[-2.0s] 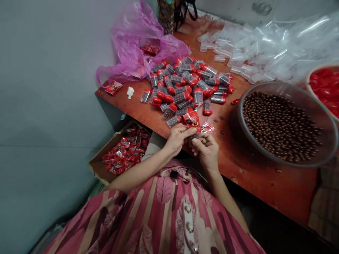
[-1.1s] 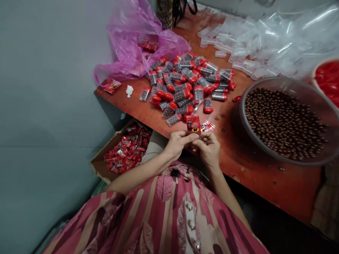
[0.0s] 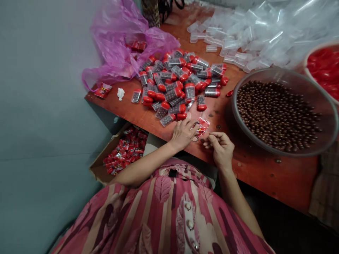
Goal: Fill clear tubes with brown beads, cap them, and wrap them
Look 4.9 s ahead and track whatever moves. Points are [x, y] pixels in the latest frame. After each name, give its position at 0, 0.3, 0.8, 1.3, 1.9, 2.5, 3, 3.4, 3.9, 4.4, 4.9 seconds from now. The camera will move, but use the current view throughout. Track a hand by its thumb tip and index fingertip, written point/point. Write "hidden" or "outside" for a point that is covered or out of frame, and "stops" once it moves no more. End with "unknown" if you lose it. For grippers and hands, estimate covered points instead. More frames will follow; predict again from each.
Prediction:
red-capped tube of brown beads: [201, 103] [201, 103] [200, 104] [205, 111] [187, 137] [187, 136] [185, 136] [185, 138] [186, 138] [181, 145] [183, 143]
red printed wrapper sleeve: [202, 127] [203, 125] [186, 127] [167, 121] [179, 120] [183, 119] [180, 121] [182, 125] [182, 128] [176, 130] [182, 131]
left hand: [198, 132]/[201, 126] [200, 133]/[203, 128] [189, 132]/[187, 135] [170, 120]/[172, 123] [183, 124]/[182, 129] [191, 130]/[188, 136] [188, 131]/[188, 134] [186, 136]/[188, 140] [186, 135]/[187, 135] [181, 134]/[182, 136] [188, 139]/[181, 145]
right hand: [210, 135]/[210, 135] [205, 129]/[210, 122] [204, 109]/[200, 103] [201, 113]/[200, 108] [187, 136]/[188, 135] [189, 136]/[190, 137] [187, 138]/[188, 138] [186, 140]/[186, 139] [185, 140]/[186, 136] [189, 141]/[187, 137] [192, 138]/[190, 141]

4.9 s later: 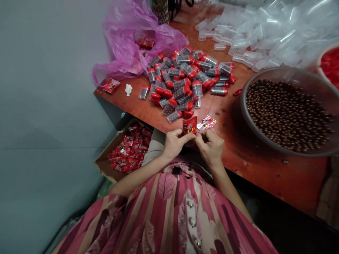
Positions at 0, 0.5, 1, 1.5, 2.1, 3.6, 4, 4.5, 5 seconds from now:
red-capped tube of brown beads: [190, 138] [185, 131] [191, 133] [191, 133] [191, 133] [189, 134] [187, 134] [187, 132] hidden
red printed wrapper sleeve: [190, 126] [180, 116] [186, 117] [184, 118] [184, 120] [183, 123] [185, 124] [187, 128] hidden
left hand: [195, 134]/[188, 140] [186, 121]/[184, 123] [193, 127]/[193, 132] [191, 127]/[190, 134] [190, 127]/[191, 133] [189, 129]/[189, 131] [190, 132]/[193, 134] [190, 132]/[187, 140] [166, 138]/[171, 136]
right hand: [199, 134]/[197, 137] [190, 143]/[192, 134] [193, 141]/[195, 139] [193, 140]/[195, 139] [191, 139]/[194, 139] [189, 141]/[192, 142] [188, 142]/[191, 143] [188, 139]/[195, 136] [203, 133]/[206, 135]

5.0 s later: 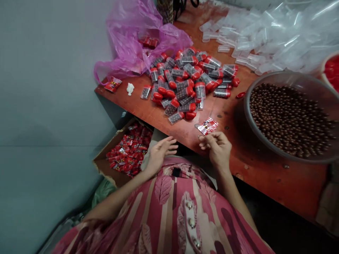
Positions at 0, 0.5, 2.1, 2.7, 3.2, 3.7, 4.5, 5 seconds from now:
red-capped tube of brown beads: hidden hidden [184, 98] [178, 124] [181, 130] [184, 131] stops
red printed wrapper sleeve: [208, 126] [210, 126] [166, 122] [162, 118] [170, 115] [178, 116] [176, 119] [176, 120]
left hand: [168, 140]/[173, 138] [204, 130]/[206, 124] [169, 122]/[169, 126] [163, 116]/[164, 118] [175, 118]/[176, 120] [183, 125]/[184, 126] [183, 124]/[183, 127] [186, 130]/[186, 130]
right hand: [205, 136]/[208, 138] [220, 133]/[221, 135] [180, 101]/[184, 98] [178, 125]/[181, 115] [181, 130]/[188, 123] [184, 132]/[193, 126] [190, 138]/[193, 133] [189, 140]/[191, 137]

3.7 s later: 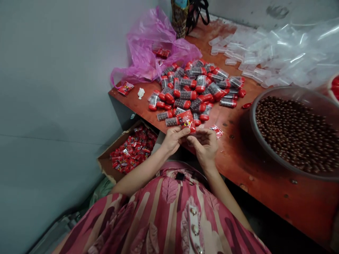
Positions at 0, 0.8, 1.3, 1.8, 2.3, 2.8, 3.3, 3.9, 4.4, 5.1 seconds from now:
red printed wrapper sleeve: [186, 121] [184, 124] [183, 125] [180, 133] hidden hidden hidden hidden hidden hidden
red-capped tube of brown beads: hidden hidden hidden hidden hidden hidden hidden [213, 116] [193, 140] [194, 141]
red printed wrapper sleeve: hidden hidden hidden hidden [200, 141] [206, 137] [195, 142] [182, 126] [186, 121] [191, 123]
left hand: [191, 130]/[190, 131] [190, 129]/[189, 132] [192, 135]/[193, 135] [188, 143]/[188, 142] [193, 150]/[193, 140] [201, 140]/[206, 138] [195, 145]/[194, 151] [179, 125]/[179, 127] [191, 125]/[190, 128] [196, 128]/[196, 133]
right hand: [191, 137]/[199, 132] [195, 143]/[199, 138] [195, 145]/[197, 142] [188, 144]/[190, 141] [214, 141]/[215, 140] [210, 140]/[216, 134] [199, 137]/[197, 130] [207, 118]/[206, 112] [192, 141]/[192, 141] [194, 142]/[193, 140]

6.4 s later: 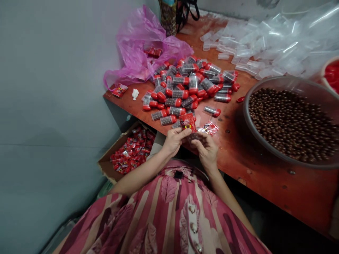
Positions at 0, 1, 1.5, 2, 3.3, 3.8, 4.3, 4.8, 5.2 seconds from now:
red-capped tube of brown beads: [193, 136] [190, 136] [190, 138] [188, 138] [145, 132] hidden hidden hidden hidden
red printed wrapper sleeve: [188, 123] [184, 126] [184, 127] [184, 129] [143, 130] hidden hidden hidden hidden
red printed wrapper sleeve: hidden hidden hidden hidden [205, 129] [211, 129] [212, 126] [193, 129] [178, 124]
left hand: [191, 129]/[190, 132] [189, 130]/[188, 135] [190, 133]/[189, 137] [188, 134]/[189, 135] [144, 136]/[157, 131] [206, 133]/[209, 128] [207, 134]/[210, 130] [195, 132]/[188, 140] [179, 120]/[181, 125]
right hand: [193, 140]/[196, 134] [193, 143]/[196, 140] [192, 145]/[197, 141] [192, 146]/[196, 142] [188, 144]/[194, 141] [218, 138]/[219, 140] [212, 129]/[218, 123] [207, 104]/[217, 107] [205, 110]/[212, 104]

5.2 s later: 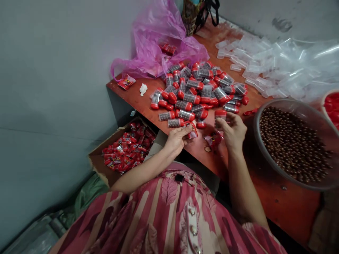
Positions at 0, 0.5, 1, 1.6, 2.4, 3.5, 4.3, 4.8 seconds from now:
red-capped tube of brown beads: [220, 119] [205, 142] [209, 143] [207, 142] [205, 145] [199, 142] hidden hidden
red printed wrapper sleeve: [191, 131] [200, 128] [206, 128] [205, 128] [206, 132] [198, 132] hidden hidden
left hand: [193, 126]/[192, 131] [202, 128]/[200, 130] [212, 138]/[210, 139] [213, 137]/[209, 140] [212, 143]/[208, 146] [204, 141]/[201, 142] [213, 144]/[216, 137] [214, 144]/[218, 140]
right hand: [217, 119]/[223, 114] [204, 148]/[211, 139] [209, 147]/[216, 144] [207, 146]/[213, 145] [207, 148]/[213, 147] [200, 152]/[205, 147] [226, 148]/[227, 148] [223, 141]/[229, 136]

